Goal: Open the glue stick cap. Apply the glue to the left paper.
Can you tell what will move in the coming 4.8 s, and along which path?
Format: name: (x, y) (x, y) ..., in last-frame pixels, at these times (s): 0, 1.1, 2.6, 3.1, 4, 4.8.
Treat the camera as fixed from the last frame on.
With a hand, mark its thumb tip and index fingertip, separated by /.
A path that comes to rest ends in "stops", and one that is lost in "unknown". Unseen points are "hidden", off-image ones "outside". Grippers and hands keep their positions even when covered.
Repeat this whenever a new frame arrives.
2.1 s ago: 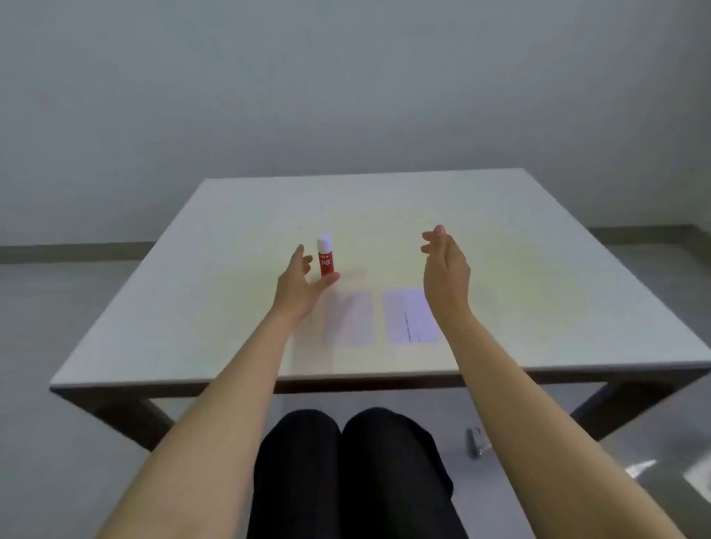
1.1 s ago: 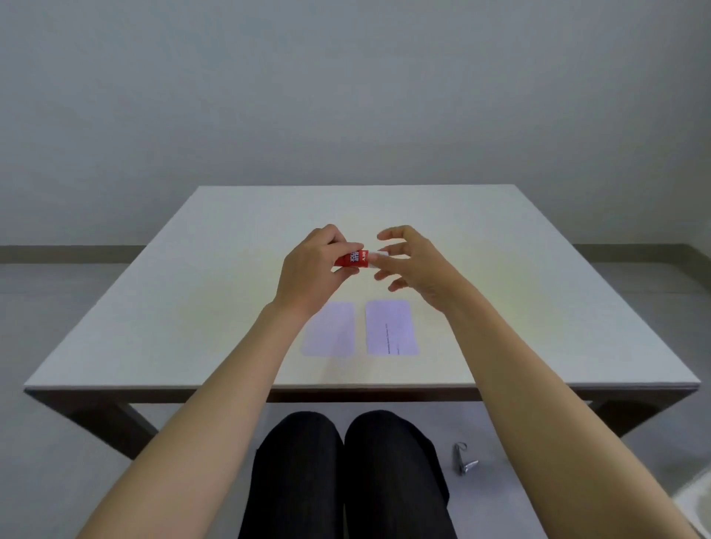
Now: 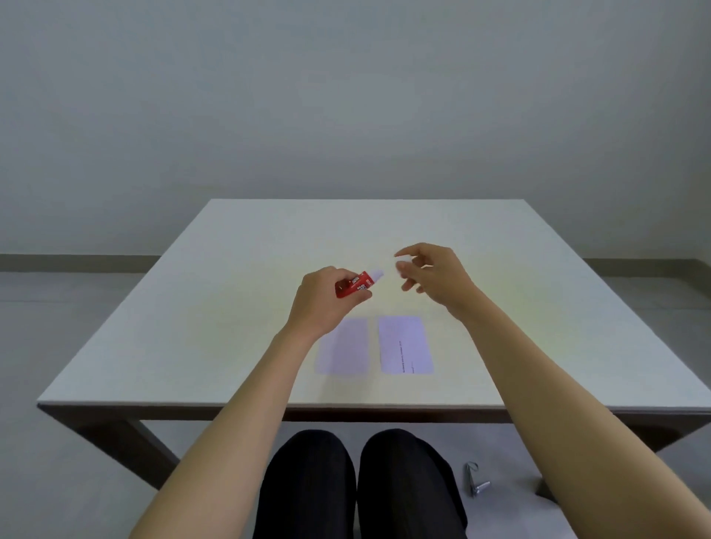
red glue stick: (357, 284) (341, 278) (350, 277) (381, 279) (340, 330) (359, 318)
white glue stick cap: (403, 262) (440, 297) stops
left hand: (368, 292)/(363, 286) (344, 270)/(339, 270) (354, 268)/(350, 267) (353, 319)/(338, 282) (328, 365)/(328, 312) (328, 367)/(328, 312)
right hand: (398, 263)/(395, 259) (363, 284)/(355, 285) (381, 260)/(375, 306) (387, 269)/(375, 275) (330, 331)/(329, 328) (349, 320)/(349, 318)

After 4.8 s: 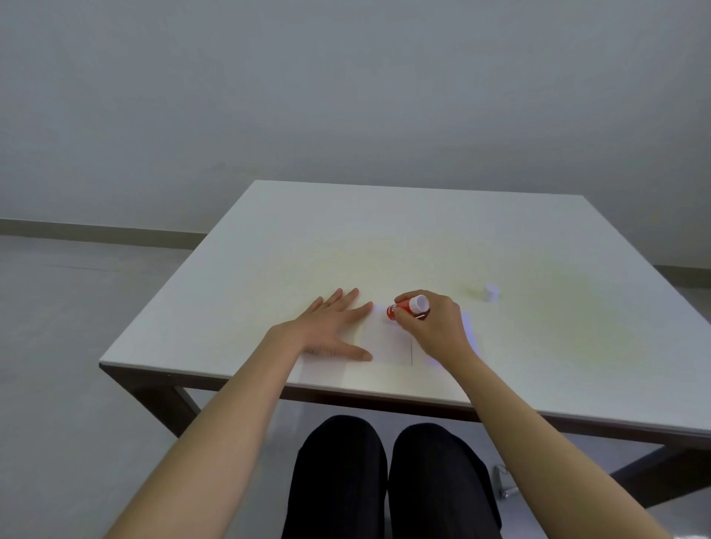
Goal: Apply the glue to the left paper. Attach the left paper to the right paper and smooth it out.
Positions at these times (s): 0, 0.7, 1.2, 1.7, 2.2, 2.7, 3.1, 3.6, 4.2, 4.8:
red glue stick: (405, 309) (416, 328) (414, 332) (429, 325) (408, 311) (417, 297) (424, 298) (440, 311) (384, 277) (345, 277)
left hand: (369, 356)/(370, 300) (371, 357)/(371, 300) (370, 358)/(370, 299) (370, 359)/(370, 300) (371, 358)/(370, 299) (371, 359)/(370, 300) (370, 358)/(369, 299) (370, 357)/(367, 296) (383, 268)/(385, 271) (346, 268)/(348, 279)
right hand: (396, 310)/(395, 308) (405, 331)/(404, 329) (406, 338)/(402, 335) (424, 328)/(421, 328) (406, 313)/(401, 318) (416, 297)/(412, 303) (421, 298)/(418, 302) (434, 311)/(432, 312) (394, 318)/(389, 315) (361, 350)/(371, 347)

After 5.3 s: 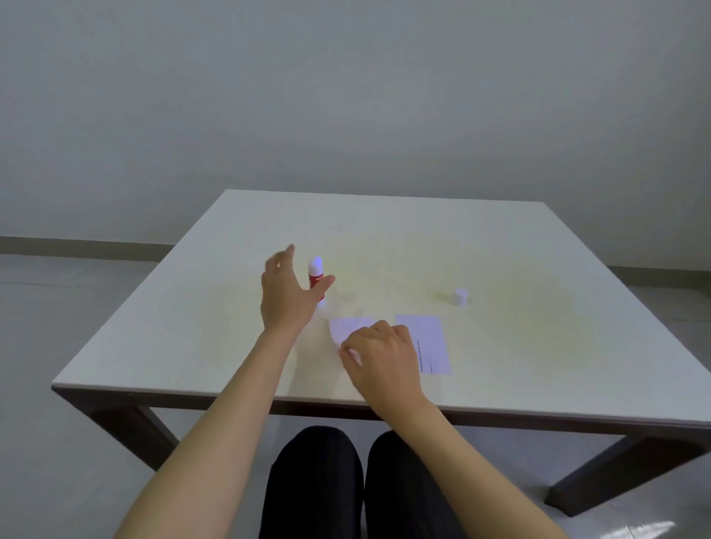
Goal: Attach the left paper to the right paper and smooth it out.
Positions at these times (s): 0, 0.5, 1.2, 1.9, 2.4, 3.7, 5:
blank pale purple paper: (352, 336) (397, 299) (417, 329) (428, 336) (428, 339) (416, 344) (393, 343)
left hand: (328, 274)/(294, 250) (383, 317)/(388, 326) (390, 328)/(391, 337) (401, 338)/(399, 345) (401, 340)/(399, 345) (405, 358)/(403, 317) (389, 368)/(384, 313)
right hand: (349, 348)/(353, 362) (434, 301)/(425, 300) (439, 351)/(449, 360) (446, 364)/(458, 368) (447, 368)/(457, 370) (431, 361)/(429, 342) (374, 362)/(387, 314)

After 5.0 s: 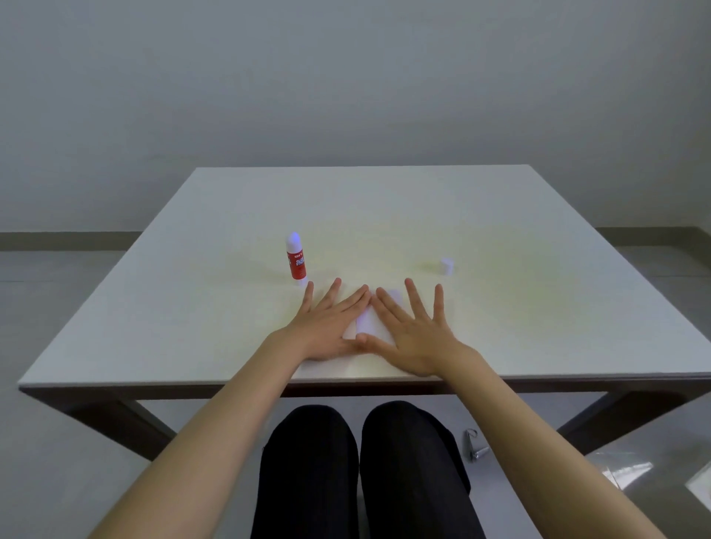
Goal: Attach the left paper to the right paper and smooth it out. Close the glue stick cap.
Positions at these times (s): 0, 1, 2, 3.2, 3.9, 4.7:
red glue stick: (297, 260) (297, 260) (297, 260) (306, 256) (370, 257) (369, 260)
left hand: (376, 343)/(369, 288) (377, 345)/(367, 288) (378, 347)/(369, 289) (315, 251)/(319, 264) (379, 251)/(382, 251) (380, 253)/(378, 246)
right hand: (360, 338)/(371, 289) (364, 368)/(379, 306) (354, 359)/(357, 306) (422, 311)/(426, 342) (374, 273)/(379, 292) (400, 270)/(359, 300)

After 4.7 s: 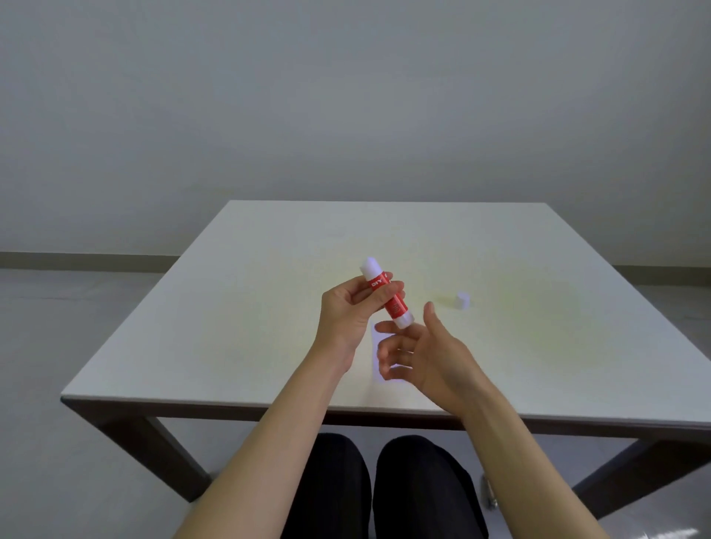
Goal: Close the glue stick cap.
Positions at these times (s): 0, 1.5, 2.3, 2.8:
red glue stick: (388, 293) (363, 316) (375, 327) (346, 283)
white glue stick cap: (463, 301) (392, 299) (397, 320) (345, 260)
left hand: (398, 287)/(397, 281) (379, 322)/(380, 305) (390, 333)/(394, 325) (350, 275)/(340, 275)
right hand: (417, 303)/(377, 331) (395, 302)/(385, 285) (394, 306)/(406, 323) (403, 363)/(398, 341)

